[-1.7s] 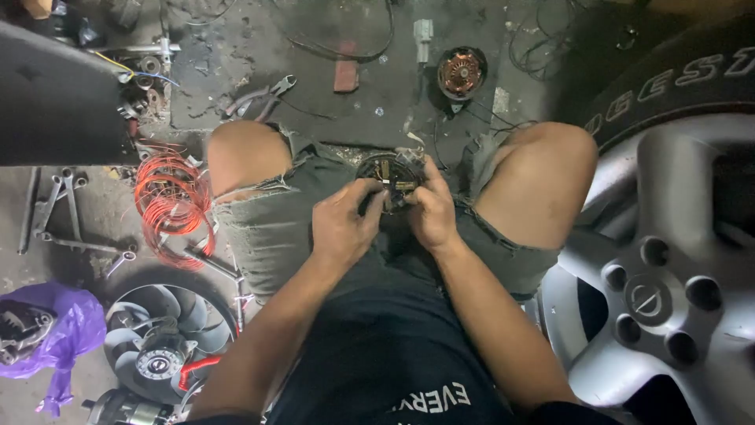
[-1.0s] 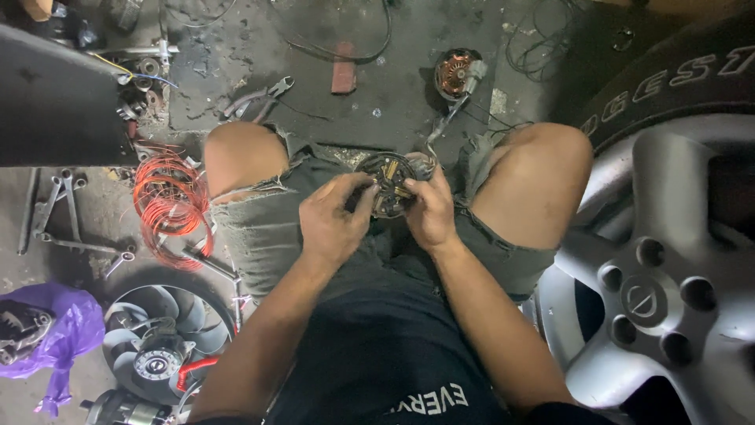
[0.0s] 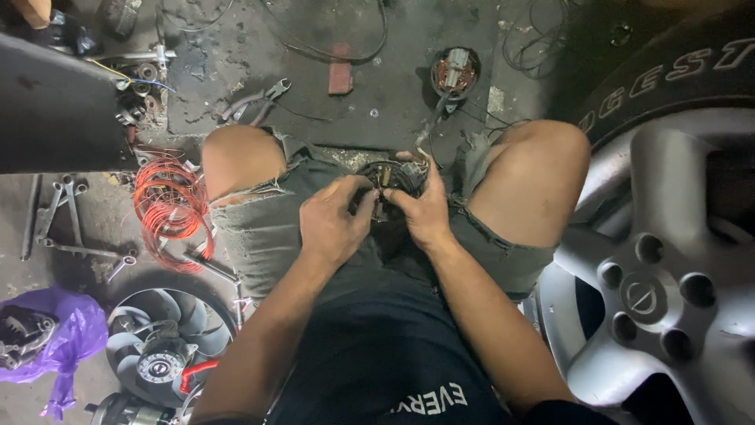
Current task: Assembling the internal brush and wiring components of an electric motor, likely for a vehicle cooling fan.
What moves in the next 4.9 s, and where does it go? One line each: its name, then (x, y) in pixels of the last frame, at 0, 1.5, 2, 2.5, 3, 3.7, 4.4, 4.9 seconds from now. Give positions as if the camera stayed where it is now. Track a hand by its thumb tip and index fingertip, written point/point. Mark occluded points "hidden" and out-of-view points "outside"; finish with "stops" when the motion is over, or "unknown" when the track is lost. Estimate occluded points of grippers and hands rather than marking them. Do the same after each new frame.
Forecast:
round motor brush holder with wire connector: (385, 188) (382, 187) (380, 194) (381, 192) (379, 192) (381, 192) (378, 192) (276, 212)
left hand: (370, 192)/(368, 188) (372, 199)/(366, 183) (365, 182)/(361, 168) (372, 199)/(370, 197) (374, 202)/(372, 199) (358, 212)/(364, 196) (368, 215)/(366, 203) (274, 235)/(273, 218)
right hand: (383, 197)/(401, 157) (399, 176)/(396, 156) (398, 177)/(390, 157) (399, 176)/(394, 159) (387, 178)/(389, 154) (386, 193)/(394, 158) (381, 198)/(398, 159) (274, 214)/(275, 167)

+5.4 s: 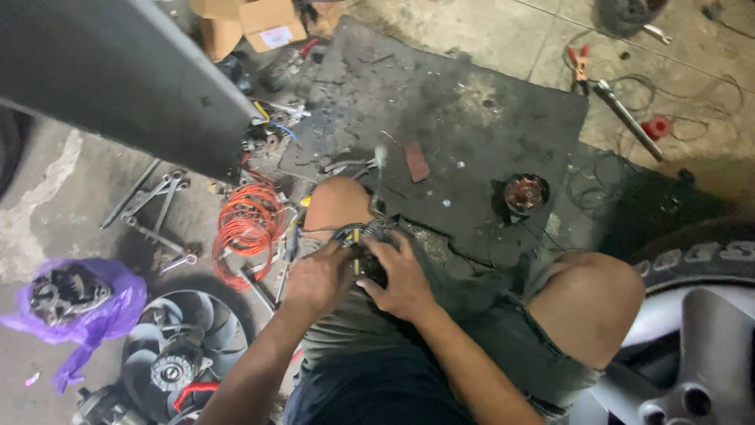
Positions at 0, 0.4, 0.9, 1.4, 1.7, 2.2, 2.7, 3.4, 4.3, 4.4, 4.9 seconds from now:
round motor brush holder with wire connector: (361, 251) (353, 248) (351, 247) (351, 238) (352, 240) (354, 241) (354, 244) (360, 244) (343, 242) (343, 244) (351, 243)
left hand: (348, 279)/(349, 261) (341, 270)/(341, 262) (341, 267)/(339, 253) (342, 256)/(346, 246) (343, 252)/(349, 243) (341, 249)/(343, 243) (347, 259)/(336, 234) (349, 252)/(342, 235) (337, 266)/(339, 259) (337, 264)/(340, 260) (343, 264)/(348, 262)
right hand: (360, 284)/(362, 239) (356, 283)/(349, 242) (351, 282)/(345, 249) (354, 270)/(348, 232) (355, 268)/(353, 230) (352, 273)/(355, 240) (353, 272)/(357, 241) (353, 276)/(361, 253) (347, 274)/(341, 235) (348, 276)/(342, 236) (356, 275)/(349, 238)

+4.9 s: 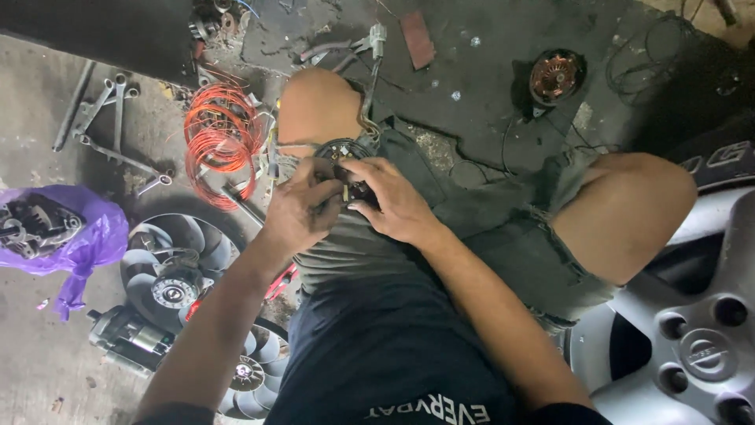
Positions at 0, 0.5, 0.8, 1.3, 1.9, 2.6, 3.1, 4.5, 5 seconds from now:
round motor brush holder with wire connector: (344, 169) (346, 166) (342, 168) (351, 171) (356, 179) (351, 177) stops
right hand: (355, 205)/(341, 163) (356, 200)/(342, 158) (354, 207)/(341, 164) (362, 210)/(348, 167) (439, 124)/(449, 107) (413, 75)/(399, 47) (444, 187)/(439, 168) (393, 275)/(384, 279) (397, 271)/(387, 270)

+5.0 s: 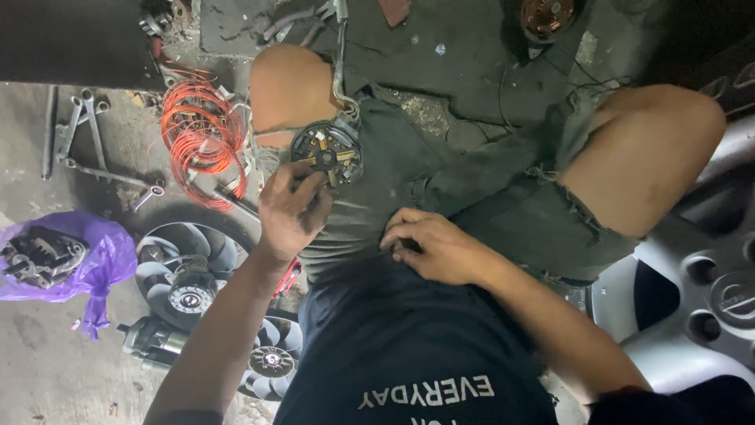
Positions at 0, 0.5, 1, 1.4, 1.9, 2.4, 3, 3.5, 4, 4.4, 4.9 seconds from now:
round motor brush holder with wire connector: (326, 156) (328, 157) (326, 155) (326, 155) (330, 153) (329, 154) (328, 153) (322, 153) (320, 151) (307, 155) (310, 150)
left hand: (320, 187)/(328, 181) (319, 187)/(329, 182) (321, 183)/(329, 179) (321, 183)/(330, 180) (322, 182)/(330, 178) (324, 180)/(331, 176) (324, 179)/(331, 175) (315, 178)/(326, 182) (310, 179)/(311, 176) (308, 186)/(303, 174) (304, 185)/(304, 173)
right hand: (395, 252)/(385, 252) (369, 199)/(360, 186) (357, 190)/(355, 178) (347, 195)/(346, 186) (350, 193)/(347, 181) (355, 191)/(350, 179) (351, 190)/(345, 180) (348, 192)/(342, 178) (343, 188)/(339, 177) (367, 161)/(363, 150) (340, 140)/(356, 111)

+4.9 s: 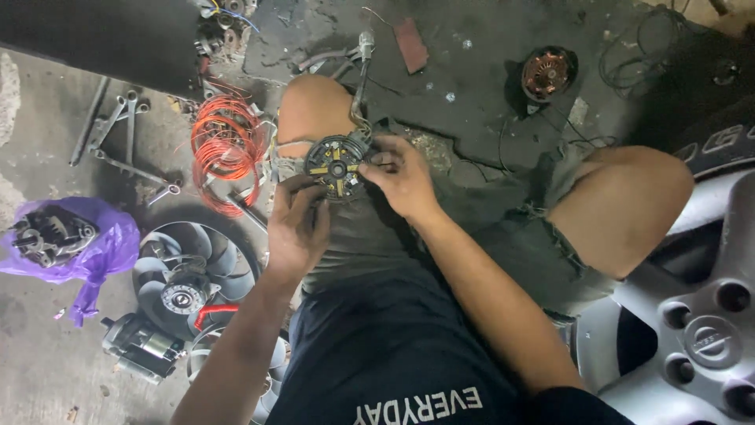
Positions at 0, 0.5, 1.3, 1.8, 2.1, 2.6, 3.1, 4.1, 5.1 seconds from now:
round motor brush holder with wire connector: (337, 169) (330, 183) (339, 190) stops
left hand: (326, 200)/(328, 189) (310, 204)/(321, 181) (444, 172)/(437, 153) (460, 227)/(455, 221) (464, 222)/(459, 217) (465, 216)/(460, 206) (467, 213)/(462, 203) (465, 214)/(462, 205) (466, 211)/(464, 192)
right hand: (361, 168)/(377, 145) (360, 208)/(376, 184) (558, 105)/(577, 86) (593, 111)/(608, 97) (577, 90)/(603, 92) (584, 82)/(604, 78) (573, 90)/(580, 62) (589, 87)/(596, 84) (576, 92)/(579, 86)

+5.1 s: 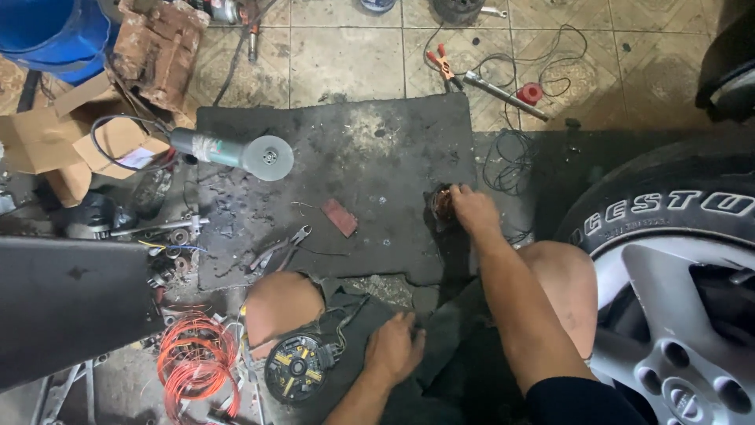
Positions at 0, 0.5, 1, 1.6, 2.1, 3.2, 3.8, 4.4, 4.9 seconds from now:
round motor brush holder with wire connector: (297, 367) (297, 367) (297, 367) (297, 367) (282, 396) (294, 384) (290, 382) (274, 389) (277, 390)
left hand: (420, 335)/(411, 316) (418, 338)/(411, 330) (384, 347)/(368, 317) (312, 411)/(308, 397) (250, 412)/(251, 399) (271, 410)/(279, 404) (275, 409)/(284, 391) (297, 414)/(270, 401) (298, 418)/(280, 405)
right hand: (459, 201)/(459, 196) (462, 206)/(463, 201) (397, 310)/(409, 289) (323, 391)/(326, 362) (319, 390)/(319, 365) (310, 404)/(315, 342) (312, 399)/(312, 344) (305, 415)/(256, 383) (308, 412)/(265, 385)

